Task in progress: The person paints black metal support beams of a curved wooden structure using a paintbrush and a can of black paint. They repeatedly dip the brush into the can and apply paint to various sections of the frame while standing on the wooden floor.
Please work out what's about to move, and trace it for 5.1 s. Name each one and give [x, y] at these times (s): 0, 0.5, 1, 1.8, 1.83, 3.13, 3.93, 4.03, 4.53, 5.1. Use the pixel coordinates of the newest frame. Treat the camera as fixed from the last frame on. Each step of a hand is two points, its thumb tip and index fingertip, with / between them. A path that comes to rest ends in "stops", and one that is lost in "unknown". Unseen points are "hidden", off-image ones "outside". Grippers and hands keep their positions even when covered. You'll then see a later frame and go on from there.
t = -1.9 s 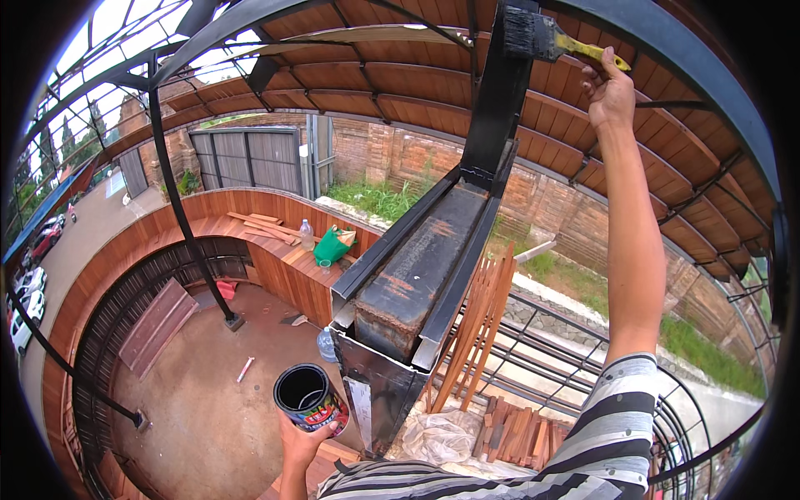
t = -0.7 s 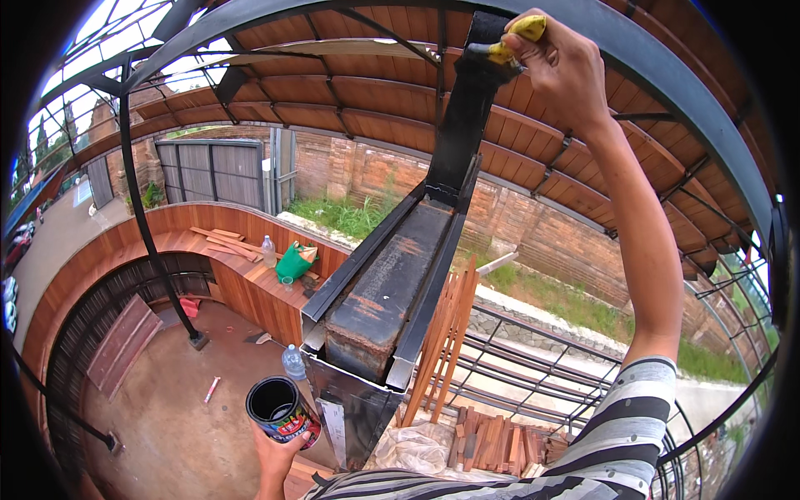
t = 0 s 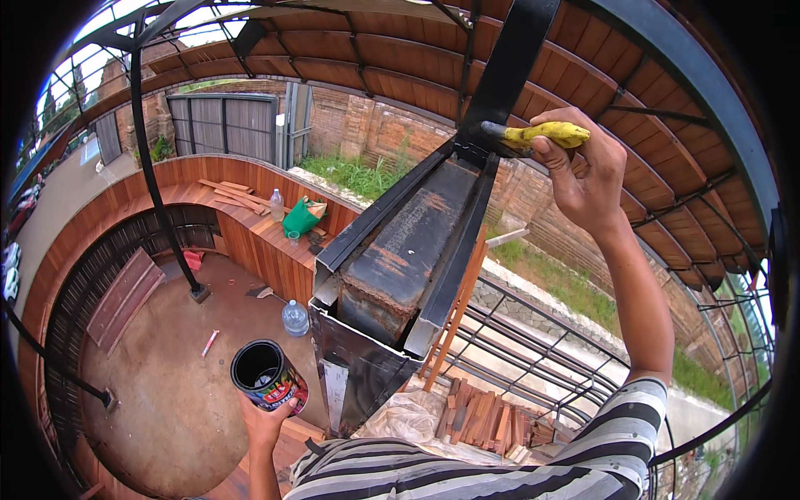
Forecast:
yellow-handled paintbrush: [525, 136] [485, 135] [477, 145] [515, 137] [528, 125] [538, 128] [581, 80] [614, 57] [584, 85] [558, 117]
left hand: [296, 400]/[253, 371] [302, 405]/[259, 375] [298, 404]/[256, 375] [293, 408]/[253, 374] [292, 408]/[253, 374] [290, 403]/[254, 369] [294, 395]/[252, 357] [294, 397]/[251, 359] [293, 405]/[245, 368] [284, 408]/[237, 376]
right hand: [522, 146]/[530, 135] [482, 143]/[489, 125] [481, 139]/[482, 122] [529, 126]/[524, 111] [541, 120]/[536, 107] [551, 127]/[559, 114] [611, 93]/[603, 90] [624, 76]/[618, 71] [604, 95]/[601, 86] [574, 125]/[572, 117]

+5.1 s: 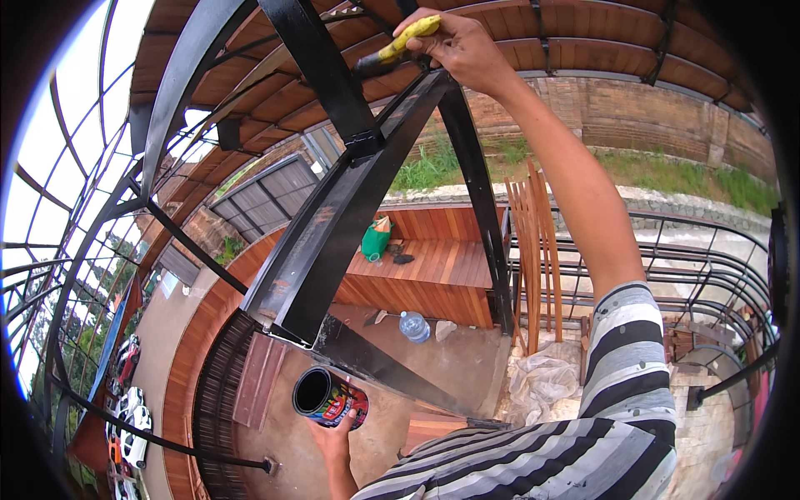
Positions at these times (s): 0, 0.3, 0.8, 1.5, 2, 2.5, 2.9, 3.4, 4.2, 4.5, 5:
yellow-handled paintbrush: [391, 51] [404, 117] outside [424, 112] [313, 438] [319, 466] [332, 450] [340, 453] [368, 408] [410, 321] [352, 49]
can of black paint: [329, 399] [330, 401] [337, 389] [330, 391] [343, 429] [341, 445] [350, 440] [364, 436] [363, 428] [358, 424] [361, 410]
left hand: [354, 411]/[314, 397] [354, 413]/[315, 401] [363, 402]/[320, 390] [361, 406]/[311, 395] [373, 440]/[309, 439] [366, 451]/[303, 456] [379, 447]/[313, 450] [390, 450]/[327, 446] [396, 434]/[342, 423] [398, 438]/[355, 414] [396, 428]/[348, 407]
right hand: [411, 42]/[406, 36] [418, 106]/[415, 94] [334, 14]/[316, 7] [545, 135]/[482, 129] [334, 447]/[317, 426] [350, 483]/[318, 465] [341, 451]/[331, 436] [356, 450]/[337, 448] [388, 386]/[390, 369] [477, 297]/[452, 267] [356, 29]/[356, 18]

